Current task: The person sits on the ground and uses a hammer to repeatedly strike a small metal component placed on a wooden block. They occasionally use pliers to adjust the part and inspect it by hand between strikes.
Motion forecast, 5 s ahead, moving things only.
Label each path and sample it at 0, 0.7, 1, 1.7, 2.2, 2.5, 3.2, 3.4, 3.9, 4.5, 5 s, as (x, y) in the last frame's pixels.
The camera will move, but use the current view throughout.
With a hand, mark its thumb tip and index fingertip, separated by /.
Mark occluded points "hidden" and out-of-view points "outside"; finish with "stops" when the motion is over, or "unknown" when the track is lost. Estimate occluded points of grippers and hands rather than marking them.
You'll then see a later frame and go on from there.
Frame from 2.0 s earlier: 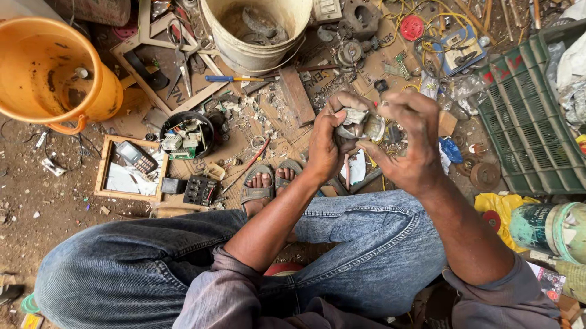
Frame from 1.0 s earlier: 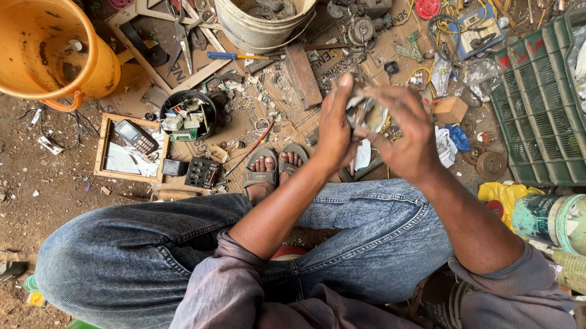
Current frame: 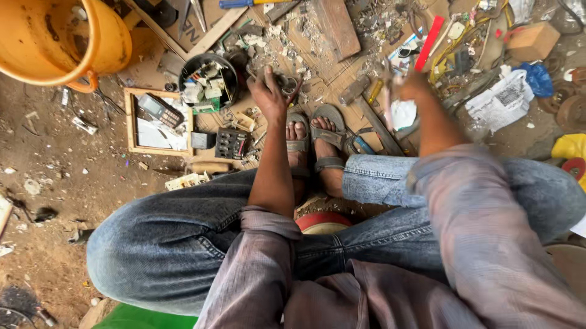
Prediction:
small grey metal piston: (282, 85) (330, 31) (361, 27) (367, 56) (357, 57) (356, 50) (354, 50) (357, 50) (385, 31) (386, 30) (369, 21)
pink-handled pliers: (388, 93) hidden (527, 219) hidden (447, 168) (418, 197) (401, 204) (398, 201) (409, 253) (395, 251) (433, 156)
left hand: (267, 68)/(271, 70) (303, 19)/(330, 11) (335, 4)/outside (351, 19)/(388, 37) (345, 9)/(378, 45) (318, 13)/(362, 34) (309, 24)/(357, 25) (318, 26)/(357, 16) (356, 10)/outside (351, 13)/outside (344, 16)/outside
right hand: (390, 89)/(401, 84) (465, 123)/(438, 76) (460, 153)/(439, 104) (426, 109)/(424, 78) (391, 112)/(402, 120) (388, 111)/(394, 128) (388, 107)/(391, 122) (387, 105)/(389, 117) (421, 95)/(401, 98) (426, 98)/(400, 104) (423, 98)/(428, 86)

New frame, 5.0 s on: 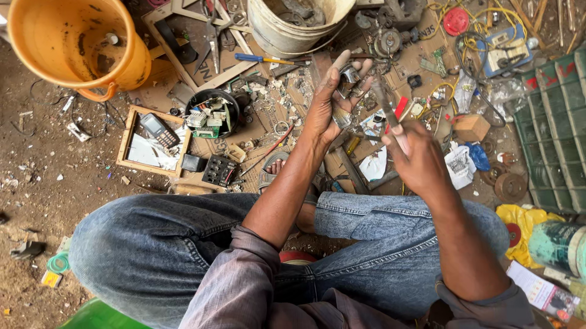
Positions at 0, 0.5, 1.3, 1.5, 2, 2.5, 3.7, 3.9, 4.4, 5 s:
small grey metal piston: (348, 79) (353, 87) (346, 98) (344, 99) (327, 99) (337, 95) (370, 108) (392, 102) (398, 118) (358, 101)
pink-handled pliers: (392, 121) (390, 105) (376, 117) (374, 119) (383, 111) (368, 119) (367, 142) stops
left hand: (331, 71)/(348, 53) (339, 76)/(354, 60) (332, 74)/(345, 98) (333, 79)/(341, 103) (316, 82)/(337, 98) (320, 91)/(339, 88) (367, 80)/(382, 86) (383, 85)/(399, 96) (382, 95)/(393, 98) (371, 112)/(371, 81)
right hand: (386, 141)/(389, 134) (395, 135)/(399, 113) (387, 146)/(392, 130) (380, 149)/(386, 138) (376, 133)/(380, 133) (341, 136)/(347, 133) unknown

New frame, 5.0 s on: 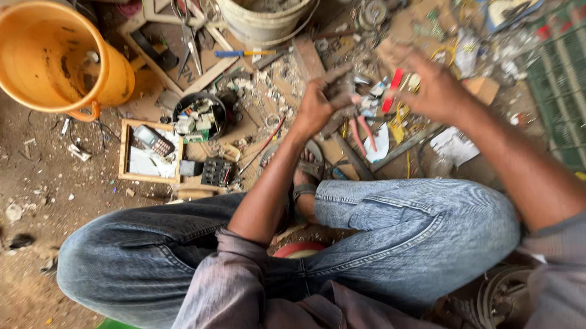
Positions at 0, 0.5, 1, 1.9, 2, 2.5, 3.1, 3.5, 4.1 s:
small grey metal piston: (340, 90) (321, 87) (324, 80) (316, 81) (321, 85) (317, 78) (320, 77) (316, 78) (318, 82)
hammer: (347, 150) (341, 148) (351, 90) (343, 91) (349, 94) (356, 89) (354, 85) (343, 85) (349, 88)
left hand: (355, 100)/(350, 67) (320, 98)/(318, 77) (319, 95)/(318, 74) (313, 94)/(314, 73) (312, 93)/(314, 73) (311, 94)/(313, 73) (316, 92)/(316, 71) (315, 91)/(315, 71) (312, 95)/(317, 72)
right hand: (390, 96)/(391, 65) (345, 162)/(351, 148) (353, 112)/(359, 91) (350, 112)/(357, 91) (351, 110)/(357, 90) (360, 115)/(366, 95) (353, 104)/(359, 86) (348, 105)/(355, 87) (352, 109)/(358, 90)

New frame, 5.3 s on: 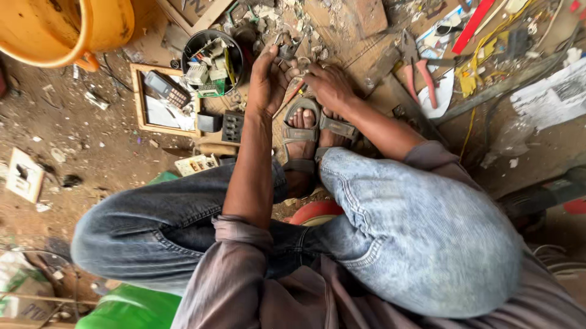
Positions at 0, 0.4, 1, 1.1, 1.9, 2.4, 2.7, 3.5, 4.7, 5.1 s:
small grey metal piston: (285, 51) (280, 61) (324, 66) (333, 65) (361, 57) (361, 23) (368, 23) (362, 23) (357, 20) (351, 18)
hammer: (394, 87) (394, 87) (394, 87) (394, 86) (393, 81) (399, 78) (415, 35) (416, 27) (406, 20) (403, 30)
left hand: (272, 53)/(281, 47) (268, 56)/(281, 52) (301, 67)/(318, 59) (314, 65)/(325, 62) (367, 74)/(362, 38) (361, 39)/(356, 8) (366, 37)/(357, 7) (359, 37)/(354, 7) (349, 38)/(349, 6) (347, 35)/(345, 2)
right hand: (316, 85)/(308, 82) (328, 87)/(317, 79) (386, 101)/(385, 97) (432, 98)/(428, 95) (405, 99)/(416, 77) (400, 99)/(408, 77) (410, 73)/(423, 41) (413, 68)/(426, 34) (402, 68)/(414, 37) (405, 72)/(419, 40)

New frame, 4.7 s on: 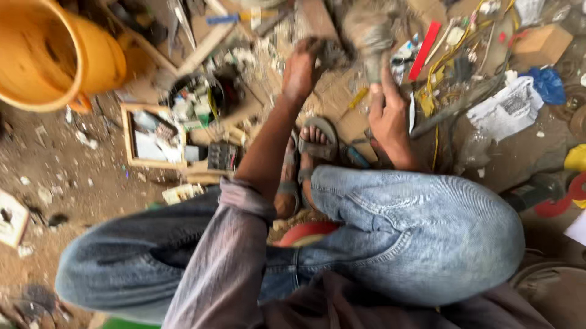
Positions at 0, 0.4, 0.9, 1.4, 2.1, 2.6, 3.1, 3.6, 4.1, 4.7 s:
small grey metal piston: (331, 55) (326, 53) (271, 85) (273, 95) (279, 93) (299, 105) (315, 108) (331, 104) (397, 126) (407, 173)
hammer: (372, 55) (370, 63) (355, 122) hidden hidden (323, 198) stops
small metal fragment: hidden hidden hidden hidden (352, 111) (448, 161) (491, 178) (511, 137) hidden hidden
left hand: (324, 70)/(324, 43) (323, 67)/(320, 40) (253, 81)/(270, 77) (257, 85)/(278, 88) (256, 87)/(282, 85) (275, 98)/(303, 96) (294, 96)/(322, 97) (316, 88)/(336, 94) (388, 93)/(417, 107) (378, 118)/(429, 121)
right hand: (371, 94)/(379, 68) (375, 98)/(384, 71) (358, 141)/(363, 127) (311, 62)/(303, 45) (358, 112)/(351, 103) (452, 170)/(448, 155) (496, 186)/(506, 169) (531, 142)/(532, 130) outside (411, 207)/(405, 180)

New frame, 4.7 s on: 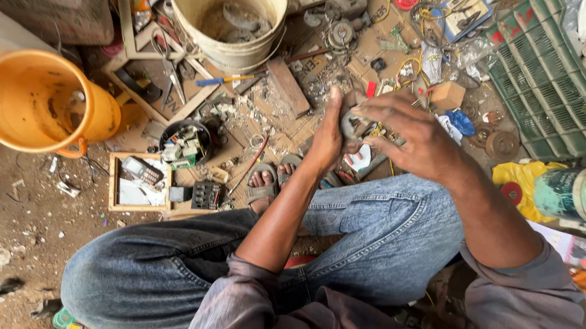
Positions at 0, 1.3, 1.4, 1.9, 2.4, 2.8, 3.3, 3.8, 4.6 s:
small grey metal piston: (355, 125) (369, 111) (369, 111) (371, 112) (373, 119) (372, 119) (369, 116) (375, 112) hidden
left hand: (330, 92)/(362, 101) (342, 95)/(364, 101) (345, 96)/(365, 99) (346, 98)/(367, 99) (355, 97)/(370, 103) (357, 99)/(376, 99) (354, 96)/(372, 93) (363, 111)/(372, 92) unknown
right hand: (362, 144)/(355, 111) (366, 130)/(369, 98) (367, 129)/(370, 98) (368, 128)/(373, 99) (366, 123)/(369, 102) (369, 117)/(372, 98) (381, 104)/(372, 97) (384, 98)/(379, 104) unknown

